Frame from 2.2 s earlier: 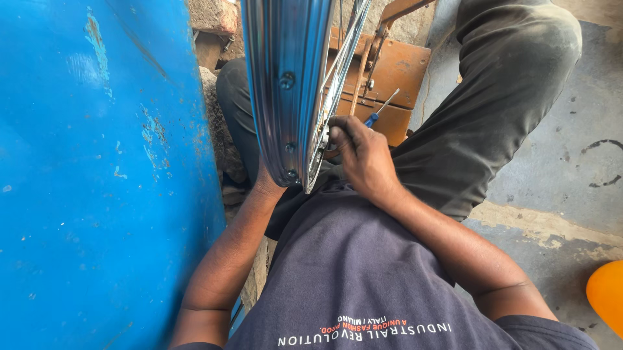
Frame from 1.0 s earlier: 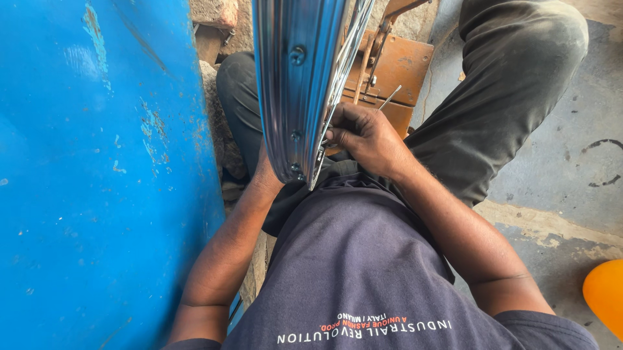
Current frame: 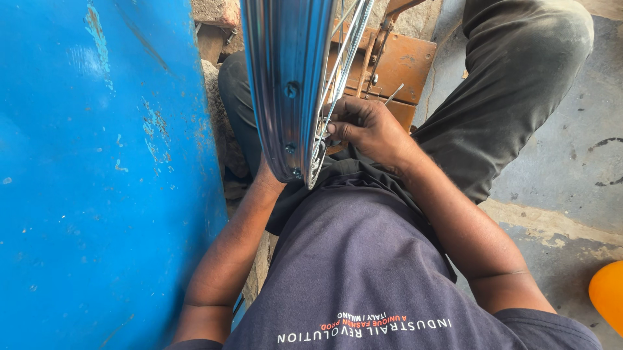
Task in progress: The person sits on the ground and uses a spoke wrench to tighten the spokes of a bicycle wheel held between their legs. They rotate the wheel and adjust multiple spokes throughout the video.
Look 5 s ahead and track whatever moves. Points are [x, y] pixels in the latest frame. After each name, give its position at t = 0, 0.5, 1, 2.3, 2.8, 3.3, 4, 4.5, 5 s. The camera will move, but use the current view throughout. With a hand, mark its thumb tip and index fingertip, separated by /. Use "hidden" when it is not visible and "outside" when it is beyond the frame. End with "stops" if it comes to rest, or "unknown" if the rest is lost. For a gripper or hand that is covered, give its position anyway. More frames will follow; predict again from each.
chrome spoked bicycle wheel: [297, 87] [294, 87] [309, 87] [306, 88] [305, 87] [303, 88] [330, 84] [358, 82] [331, 87]
left hand: [316, 140]/[305, 123] [319, 121]/[315, 125] [326, 135]/[319, 122] [322, 138]/[319, 123] [322, 128]/[318, 114] [319, 132]/[307, 118] outside/[490, 321] [246, 308]/[202, 283] [324, 126]/[317, 116]
right hand: [324, 130]/[319, 120] [324, 125]/[323, 114] [330, 125]/[330, 116] [327, 128]/[334, 124] [328, 136]/[329, 125] [326, 133]/[336, 116] [344, 115]/[341, 109] [349, 122]/[351, 120] [337, 124]/[337, 111]

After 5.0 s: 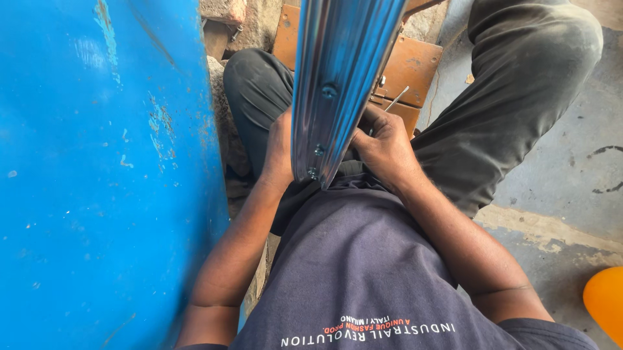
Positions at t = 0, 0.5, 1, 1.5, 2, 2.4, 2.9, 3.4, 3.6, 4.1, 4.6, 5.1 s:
chrome spoked bicycle wheel: [334, 87] [318, 89] [304, 88] [308, 88] [310, 90] [308, 91] [305, 91] [308, 92] [312, 94] [315, 93] [309, 91] [314, 91]
left hand: [326, 127]/[319, 116] [335, 140]/[323, 128] [319, 137]/[314, 122] [324, 133]/[320, 119] [328, 140]/[318, 121] [325, 140]/[320, 121] [326, 139]/[322, 123] [326, 140]/[319, 125] [328, 143]/[321, 128] [335, 145]/[330, 125] [324, 139]/[315, 121] [328, 144]/[308, 114]
right hand: [340, 125]/[339, 112] [336, 128]/[336, 121] [340, 130]/[341, 104] [342, 133]/[346, 107] [338, 137]/[345, 107] [345, 125]/[344, 110] [347, 130]/[339, 114] [335, 123]/[334, 110] [338, 129]/[339, 124] [340, 138]/[346, 128] [337, 124]/[339, 118] [332, 137]/[327, 127]

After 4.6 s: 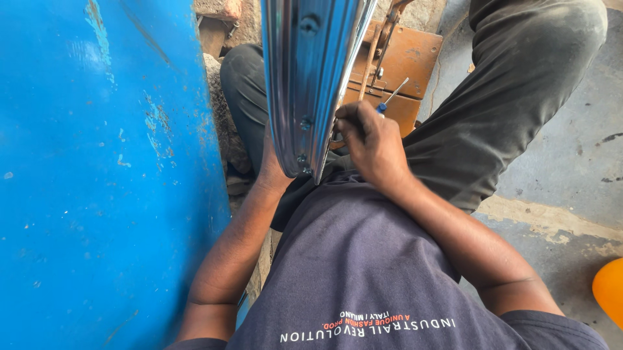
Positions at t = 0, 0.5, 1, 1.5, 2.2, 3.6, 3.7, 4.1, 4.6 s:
chrome spoked bicycle wheel: [309, 86] [314, 86] [303, 85] [301, 88] [299, 86] [310, 87] [307, 86] [302, 86] [293, 87]
right hand: [337, 118]/[339, 112] [333, 132]/[328, 122] [333, 121]/[330, 110] [328, 130]/[331, 111] [335, 128]/[336, 112] [333, 115]/[339, 111] [330, 116]/[337, 111] [338, 128]/[335, 111] [335, 132]/[336, 111]

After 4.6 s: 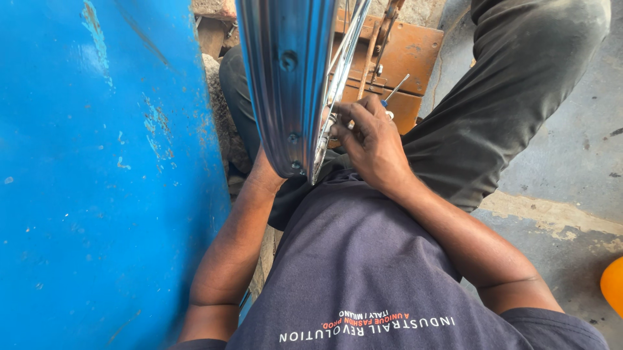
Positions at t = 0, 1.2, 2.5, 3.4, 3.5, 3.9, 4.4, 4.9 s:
chrome spoked bicycle wheel: [294, 86] [308, 86] [298, 87] [309, 87] [309, 87] [309, 86] [306, 87] [298, 87]
small round metal spoke wrench: [331, 122] [346, 110] [330, 124] [339, 123] [340, 123] [343, 123] [339, 119] [331, 127]
left hand: [317, 125]/[317, 112] [327, 135]/[320, 108] [323, 128]/[318, 111] [327, 143]/[302, 108] [329, 143]/[298, 105] [321, 129]/[310, 104] [326, 124]/[322, 115] [319, 132]/[317, 117]
right hand: [336, 130]/[337, 109] [349, 108]/[344, 92] [336, 125]/[331, 115] [328, 129]/[320, 113] [329, 121]/[328, 112] [345, 111]/[341, 108] [335, 122]/[334, 113] [331, 126]/[333, 118]

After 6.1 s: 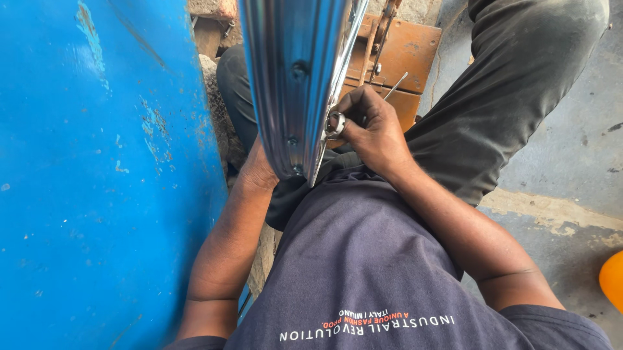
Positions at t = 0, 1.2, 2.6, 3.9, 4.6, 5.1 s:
left hand: [320, 139]/[321, 112] [312, 133]/[308, 117] [318, 134]/[313, 121] [313, 143]/[307, 123] [318, 133]/[313, 118] [318, 131]/[316, 116]
right hand: [332, 117]/[341, 111] [340, 120]/[332, 102] [326, 124]/[336, 111] [338, 120]/[331, 109] [330, 122]/[325, 112] [336, 114]/[335, 109]

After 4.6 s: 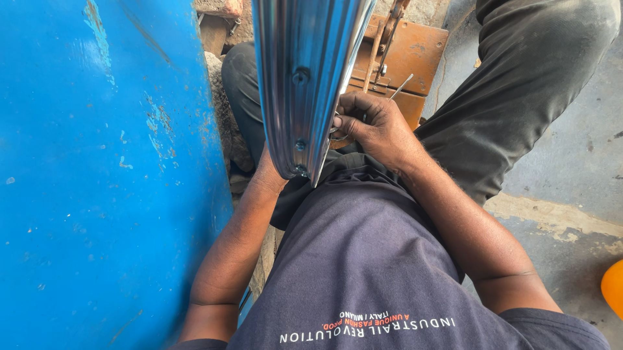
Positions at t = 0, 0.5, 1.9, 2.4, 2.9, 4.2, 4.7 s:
chrome spoked bicycle wheel: [304, 86] [305, 85] [311, 81] [315, 81] [306, 83] [288, 82] [292, 82]
small round metal spoke wrench: [336, 122] [337, 122] [336, 131] hidden hidden [327, 128] [326, 131]
left hand: [321, 133]/[317, 118] [321, 131]/[320, 115] [317, 130]/[312, 120] [330, 143]/[308, 114] [320, 126]/[318, 113] [313, 119]/[308, 110] [312, 130]/[309, 114]
right hand: [334, 122]/[329, 112] [340, 114]/[339, 109] [338, 118]/[335, 110] [332, 125]/[326, 111] [337, 116]/[333, 105] [328, 120]/[329, 108] [320, 127]/[320, 119]

